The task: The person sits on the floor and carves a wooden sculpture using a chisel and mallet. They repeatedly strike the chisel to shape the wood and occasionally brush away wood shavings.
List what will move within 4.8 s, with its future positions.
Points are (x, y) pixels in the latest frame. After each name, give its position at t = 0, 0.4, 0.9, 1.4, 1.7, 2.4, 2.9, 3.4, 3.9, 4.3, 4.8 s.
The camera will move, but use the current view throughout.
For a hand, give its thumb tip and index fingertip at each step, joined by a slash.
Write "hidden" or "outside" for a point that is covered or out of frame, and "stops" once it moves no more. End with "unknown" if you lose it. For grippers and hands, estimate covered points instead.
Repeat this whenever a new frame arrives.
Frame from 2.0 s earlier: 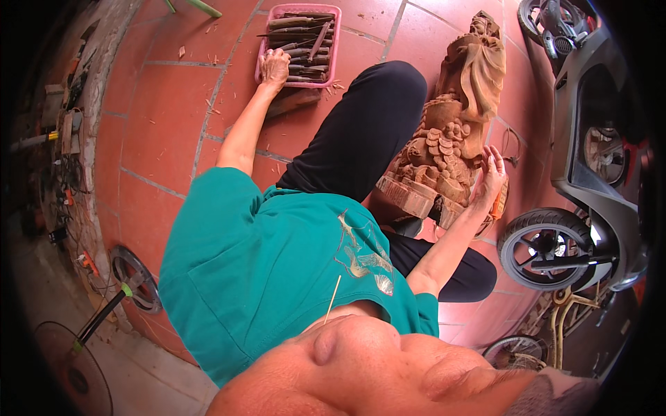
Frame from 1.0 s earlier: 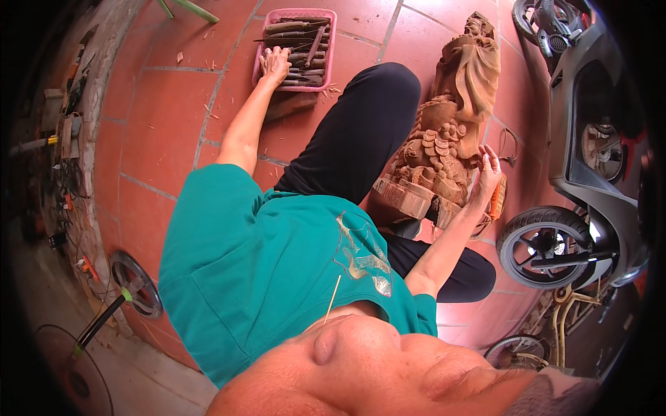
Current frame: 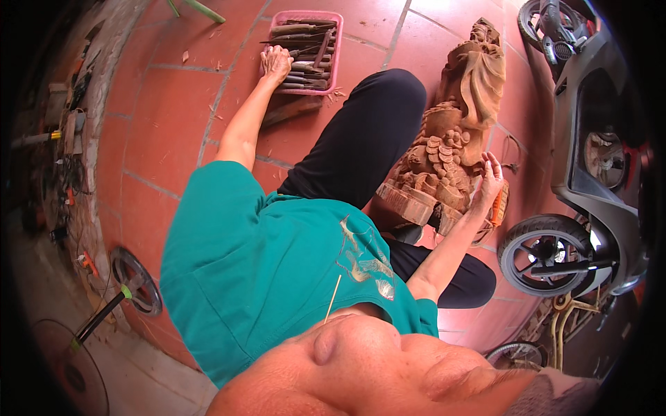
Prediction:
wide flat-bladed chisel: hidden hidden hidden (293, 37) (325, 33) (464, 75) (315, 29) (295, 38) hidden hidden hidden
left hand: (292, 59)/(286, 57) (299, 60)/(293, 56) (295, 56)/(291, 51) (303, 43)/(301, 37) (325, 22)/(324, 18) (460, 56)/(461, 54) (322, 22)/(323, 19) (295, 51)/(299, 50) (295, 46)/(292, 45) (295, 48)/(296, 46) (297, 40)/(301, 34)
right hand: (487, 159)/(489, 152) (487, 160)/(489, 153) (486, 159)/(487, 151) (487, 159)/(488, 151) (495, 155)/(497, 146) (476, 132)/(478, 114) (490, 154)/(497, 147) (471, 156)/(480, 146) stops

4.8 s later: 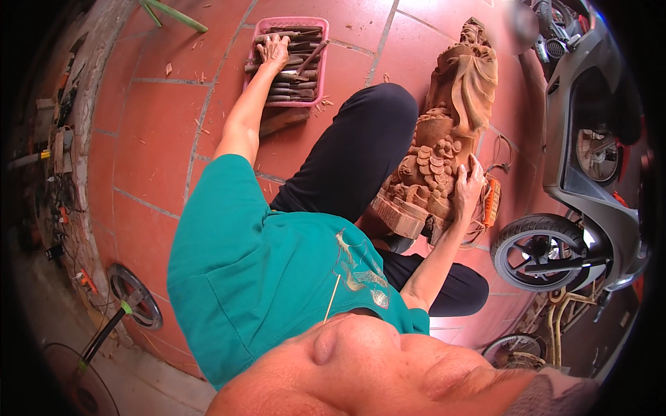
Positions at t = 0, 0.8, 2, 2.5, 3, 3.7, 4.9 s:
dark-handled narrow chisel: hidden hidden (287, 29) (311, 44) (335, 43) (281, 27) hidden
left hand: (282, 47)/(286, 41) (286, 26)/(289, 20) (298, 38)/(298, 36) (314, 19)/(319, 21) (326, 19)/(334, 20) (297, 22)/(299, 20) (301, 47)/(302, 44)

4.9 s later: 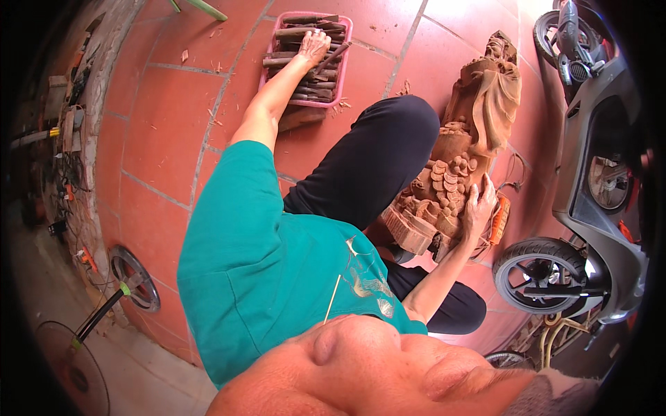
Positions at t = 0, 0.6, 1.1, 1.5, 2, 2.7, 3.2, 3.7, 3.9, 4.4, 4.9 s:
brown-handled chisel: hidden hidden hidden hidden hidden (290, 54) (287, 64) (286, 68) (283, 68) (286, 70) (295, 52)
left hand: (323, 44)/(324, 41) (325, 46)/(325, 42) (301, 44)/(299, 40) (290, 51)/(291, 48) (298, 37)/(300, 32) (291, 53)/(291, 52) (290, 50)/(297, 52) (291, 54)/(294, 56) (283, 57)/(289, 53) (285, 60)/(289, 52) (289, 55)/(299, 49)

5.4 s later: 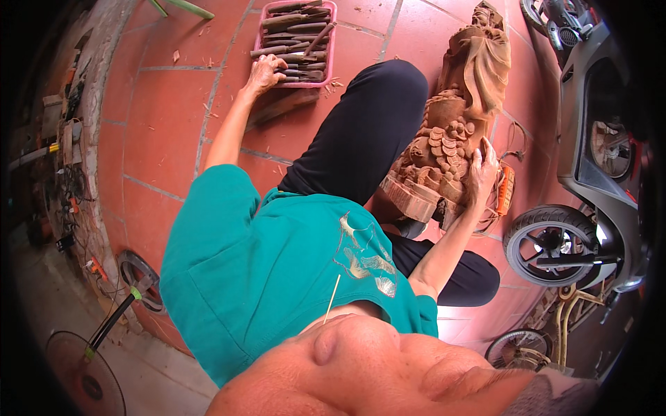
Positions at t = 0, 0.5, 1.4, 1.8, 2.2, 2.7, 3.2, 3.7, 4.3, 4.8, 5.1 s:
slim wooden-handled carving gouge: hidden hidden (289, 81) (287, 87) (341, 69) (444, 147) (526, 183) (514, 165) (514, 160) (516, 149) (514, 139)
long wooden mallet bar: (282, 107) (282, 107) (282, 107) (282, 107) (282, 107) (282, 107) (282, 107) (282, 107) (284, 124) (345, 69) (428, 66)
left hand: (283, 75)/(284, 67) (288, 77)/(285, 73) (286, 82)/(287, 79) (291, 75)/(298, 77) (335, 60)/(352, 57) (443, 94)/(459, 88) (289, 86)/(289, 80) (273, 113)/(266, 96) (284, 130)/(283, 115) (347, 43)/(353, 50) (464, 36)/(467, 34)
right hand: (478, 150)/(484, 138) (478, 150)/(484, 137) (477, 149)/(484, 136) (478, 148)/(485, 136) (476, 130)/(491, 114) (443, 156)/(449, 139) (548, 190)/(541, 182) (530, 173)/(529, 172) (531, 172)/(529, 164) (529, 146)/(540, 138) (507, 135)/(519, 127)

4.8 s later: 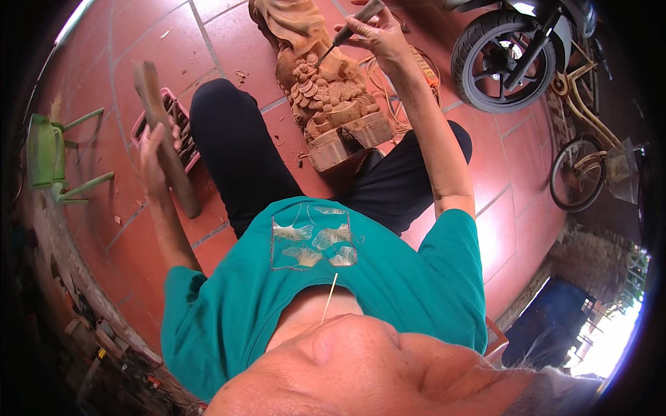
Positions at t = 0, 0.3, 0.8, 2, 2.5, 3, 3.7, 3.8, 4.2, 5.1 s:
long wooden mallet bar: (165, 140) (180, 88) (255, 53) (268, 54) (271, 54) (290, 40) (299, 38) (301, 38) (305, 34) (296, 23)
left hand: (160, 121)/(174, 117) (179, 44)/(194, 32) (279, 29)/(272, 9) (295, 30)/(285, 10) (301, 39)/(284, 9) (316, 40)/outside (312, 46)/outside (311, 46)/(335, 1) (311, 44)/(334, 4) (311, 35)/outside
right hand: (351, 17)/(356, 2) (330, 32)/(329, 16) (330, 33)/(330, 21) (334, 30)/(351, 26) (328, 33)/(338, 27) (324, 35)/(329, 29) (319, 33)/(327, 27) (319, 31)/(328, 24) (324, 35)/(331, 29) (328, 30)/(333, 25)

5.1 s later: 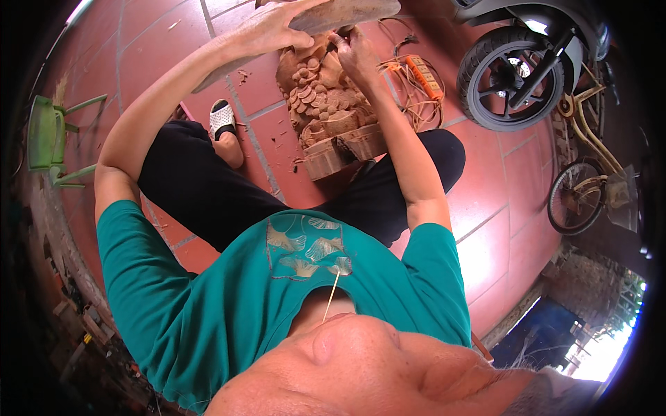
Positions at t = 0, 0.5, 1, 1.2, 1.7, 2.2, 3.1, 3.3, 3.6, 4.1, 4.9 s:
slim wooden-handled carving gouge: (342, 35) (340, 30) (334, 31) (341, 28) (340, 26) (333, 25) (338, 23) (333, 27) (328, 23) (333, 33) (339, 19)
long wooden mallet bar: (295, 27) (283, 20) (282, 22) (283, 19) (277, 18) (287, 17) (288, 12) (288, 24) (277, 12) (284, 32) (254, 21)
left hand: (310, 40)/outside (317, 31)/outside (302, 38)/outside (309, 35)/outside (308, 23)/outside (315, 30)/outside (314, 23)/outside (310, 31)/outside (307, 21)/outside (310, 42)/outside (282, 25)/outside
right hand: (330, 35)/(336, 30) (325, 37)/(333, 30) (324, 39)/(331, 34) (328, 34)/(334, 29) (326, 31)/(333, 28) (321, 33)/(330, 27) (322, 30)/(329, 23) (319, 32)/(326, 24) (315, 34)/(324, 24) (319, 38)/(327, 32) (331, 22)/(336, 17)

